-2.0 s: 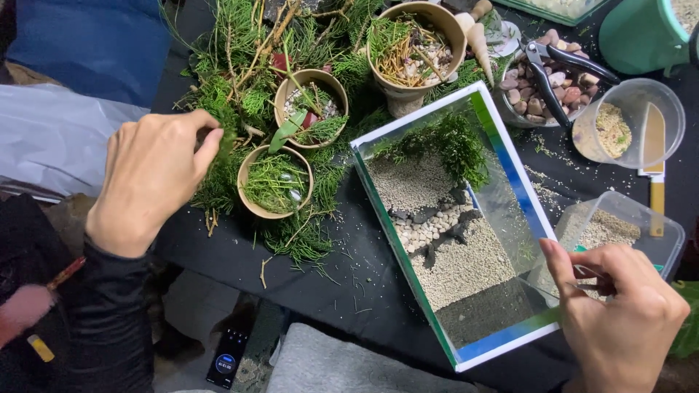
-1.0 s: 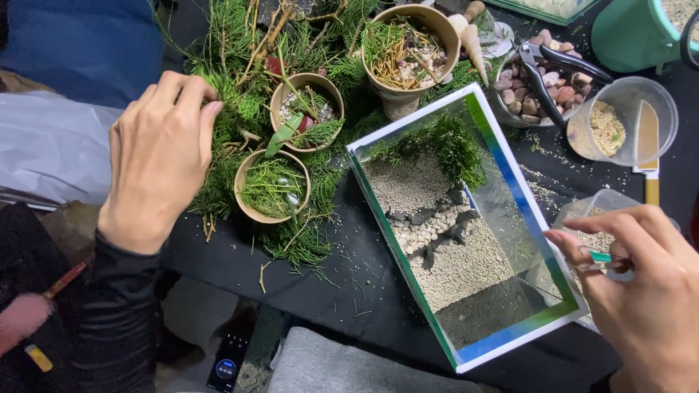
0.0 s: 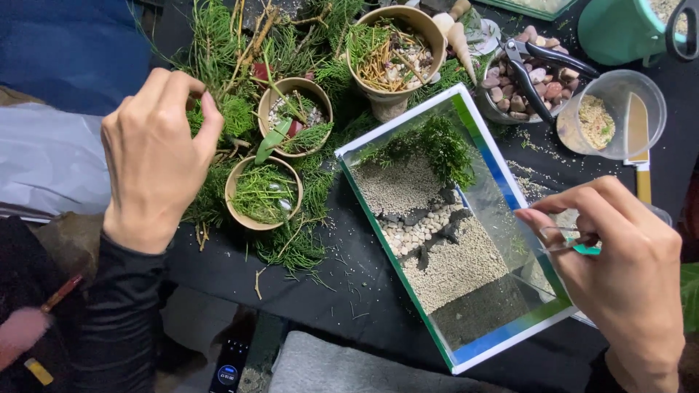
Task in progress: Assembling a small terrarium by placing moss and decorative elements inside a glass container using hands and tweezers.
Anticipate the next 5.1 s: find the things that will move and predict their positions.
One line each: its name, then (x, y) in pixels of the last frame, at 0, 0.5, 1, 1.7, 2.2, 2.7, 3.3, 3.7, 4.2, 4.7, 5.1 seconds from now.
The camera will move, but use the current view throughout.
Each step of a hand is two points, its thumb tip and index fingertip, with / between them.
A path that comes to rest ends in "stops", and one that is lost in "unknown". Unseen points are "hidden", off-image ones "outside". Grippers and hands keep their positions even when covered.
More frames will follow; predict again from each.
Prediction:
metal tweezers: (570, 238) (556, 228) (542, 182) (512, 113) (513, 129) (514, 126) (479, 192) (482, 185) (487, 179) (456, 194) hidden
dark green cypress sprig: hidden hidden (329, 44) (447, 121) (448, 134) (449, 134) (446, 141) (453, 150) (453, 147) (440, 182) (404, 174)
left hand: (206, 93)/(199, 96) (191, 72)/(184, 78) (309, 61)/(314, 81) (442, 137)/(433, 107) (430, 148)/(420, 135) (425, 143)/(411, 137) (425, 144)/(408, 136) (423, 143)/(407, 138) (423, 143)/(406, 140) (418, 169)/(406, 128) (389, 204)/(387, 174)
right hand: (523, 216)/(540, 213) (510, 214)/(530, 206) (482, 160)/(498, 148) (459, 122)/(473, 109) (466, 132)/(470, 125) (477, 141)/(485, 85) (472, 205)/(466, 174) (465, 193)/(484, 184) (474, 181)/(479, 172) (460, 203)/(454, 185) (436, 200)/(426, 199)

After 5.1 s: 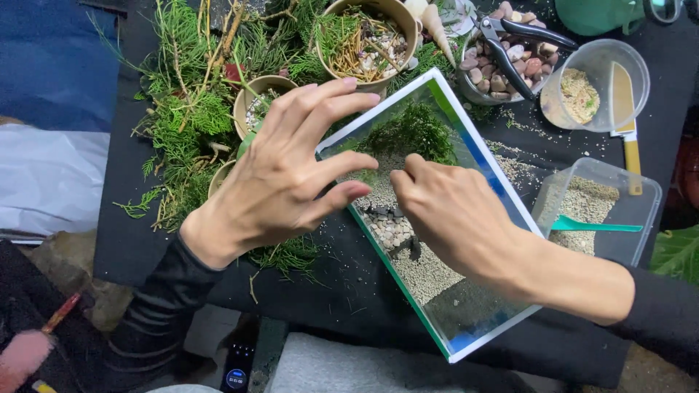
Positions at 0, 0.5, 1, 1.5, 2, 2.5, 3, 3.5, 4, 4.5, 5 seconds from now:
dark green cypress sprig: (385, 162) (354, 159) (353, 154) (356, 157) (354, 154) (356, 150) (356, 151) (358, 150) stops
left hand: (369, 195)/(368, 164) (355, 227)/(348, 189) (360, 224)/(342, 175) (361, 219)/(328, 175) (368, 208)/(344, 182) (375, 190)/(335, 170) (377, 188)/(340, 164) (380, 189)/(344, 179) (385, 182)/(339, 175) (384, 180)/(333, 178) (380, 179)/(329, 177)
right hand: (424, 186)/(414, 186) (407, 179)/(400, 172) (407, 179)/(398, 172) (409, 179)/(398, 167) (406, 180)/(395, 173) (399, 180)/(393, 173) (399, 179)/(394, 179) (398, 178)/(390, 181) (390, 179)/(402, 191) (407, 183)/(400, 186) (427, 191)/(394, 175)

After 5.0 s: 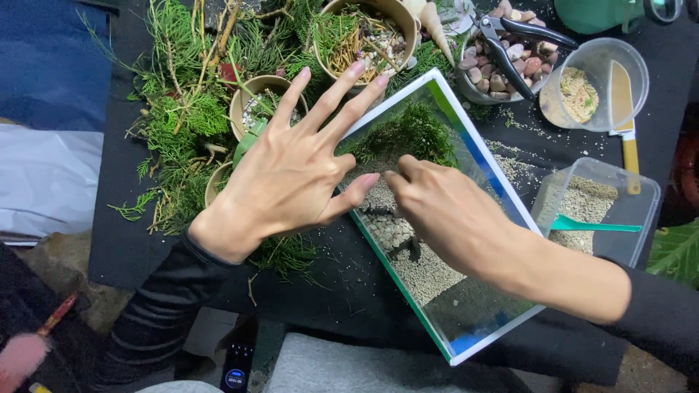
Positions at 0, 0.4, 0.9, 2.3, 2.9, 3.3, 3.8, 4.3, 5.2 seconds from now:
rectangular glass terrarium tank: (442, 216) (442, 216) (442, 216) (442, 216) (442, 216) (442, 216) (443, 212) (439, 198) (438, 193)
metal tweezers: hidden (451, 186) (442, 187) (460, 200) (560, 259) (552, 264) (591, 287) (611, 209) (584, 183)
left hand: (384, 183)/(331, 180) (388, 193)/(339, 167) (414, 174)/(355, 171) (430, 151)/(370, 145) (354, 155)/(350, 122) (349, 168)/(351, 132) (361, 203)/(344, 161) (335, 243)/(323, 190) (296, 262)/(306, 161)
right hand: (430, 193)/(396, 176) (478, 224)/(463, 193) (503, 227)/(440, 184) (494, 242)/(464, 209) (560, 271)/(575, 248) (563, 279)/(567, 259) (588, 290)/(607, 275) (606, 219)/(613, 199) (589, 193)/(585, 171)

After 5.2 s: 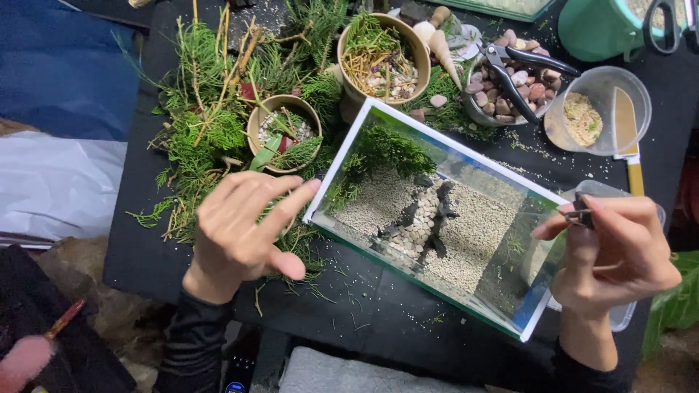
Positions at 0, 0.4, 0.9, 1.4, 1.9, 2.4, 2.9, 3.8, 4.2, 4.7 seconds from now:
metal tweezers: (579, 212) (575, 206) (515, 191) (498, 192) (492, 195) (491, 197) (489, 197) (488, 196) (493, 187) (382, 86)
bright green cypress sprig: hidden hidden hidden (183, 143) (183, 143) (185, 151) (155, 132) (203, 122) (208, 98) (221, 82)
left hand: (302, 279)/(314, 183) (270, 171)/(260, 140) (228, 146)/(226, 143) (182, 163)/(169, 133) (201, 186)/(185, 171) (172, 180)/(171, 171) (153, 161)/(140, 154) (181, 137)/(173, 127) (182, 122)/(181, 125) (189, 105)/(187, 108)
right hand: (583, 221)/(580, 200) (575, 219)/(586, 204) (517, 208)/(527, 192) (506, 211)/(514, 196) (500, 213)/(507, 193) (498, 215)/(505, 194) (496, 216)/(503, 195) (494, 216)/(503, 196) (496, 209)/(507, 192) (391, 111)/(377, 84)

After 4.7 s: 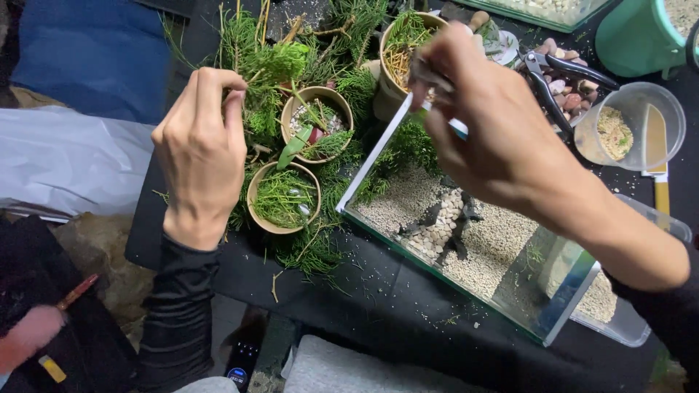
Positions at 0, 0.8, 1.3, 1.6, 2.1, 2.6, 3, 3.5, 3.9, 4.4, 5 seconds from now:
metal tweezers: (431, 79) (375, 44) (426, 41) (466, 59) (542, 36) (657, 260) (609, 275) (617, 225) (613, 181) (597, 185) (625, 193)
bright green cypress sprig: (275, 63) (353, 74) (379, 78) (422, 90) (416, 54) (509, 94) (509, 112) (480, 127) (456, 142) (498, 155) (523, 225)
left hand: (235, 85)/(236, 87) (266, 98)/(268, 85) (330, 106)/(316, 74) (375, 99)/(365, 95) (354, 87)/(350, 83) (447, 87)/(440, 92) (454, 109)/(452, 113) (419, 129)/(417, 129) (398, 148)/(386, 155) (431, 145)/(425, 153) (452, 185)/(450, 191)
right hand: (436, 105)/(428, 76) (366, 76)/(363, 66) (390, 81)/(405, 67) (414, 100)/(426, 77) (481, 67)/(487, 51) (616, 245)/(642, 225) (560, 273)/(594, 257) (586, 239)/(615, 207) (582, 195)/(599, 150) (572, 189)/(581, 148) (551, 200)/(584, 144)

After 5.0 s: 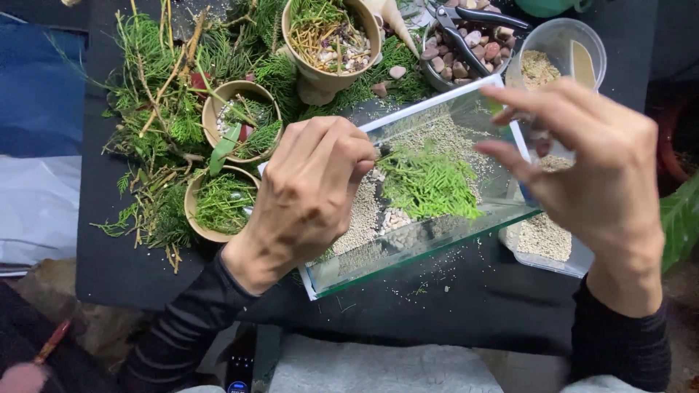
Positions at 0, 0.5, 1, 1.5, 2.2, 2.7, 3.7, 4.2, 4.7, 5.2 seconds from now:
metal tweezers: (535, 131) (489, 148) (493, 131) (485, 189) (424, 174) (427, 166) hidden hidden hidden hidden
bright green cypress sprig: (428, 182) (438, 151) (423, 151) (405, 155) (381, 158) (391, 143) hidden hidden hidden hidden
left hand: (364, 156)/(364, 162) (383, 167)/(378, 154) (378, 160)/(378, 140) (376, 160)/(368, 150) (353, 167)/(366, 154) (393, 177)/(368, 149) (461, 102)/(475, 94) (452, 93)/(454, 101) (480, 78)/(504, 68) (470, 80)/(504, 58)
right hand: (473, 152)/(489, 89) (413, 156)/(421, 141) (439, 143)/(422, 93) (465, 198)/(446, 152) (428, 188)/(415, 153) (451, 196)/(439, 159) (490, 155)/(496, 178) (494, 161)/(485, 176) (487, 155)/(484, 176) (486, 152)/(482, 170)

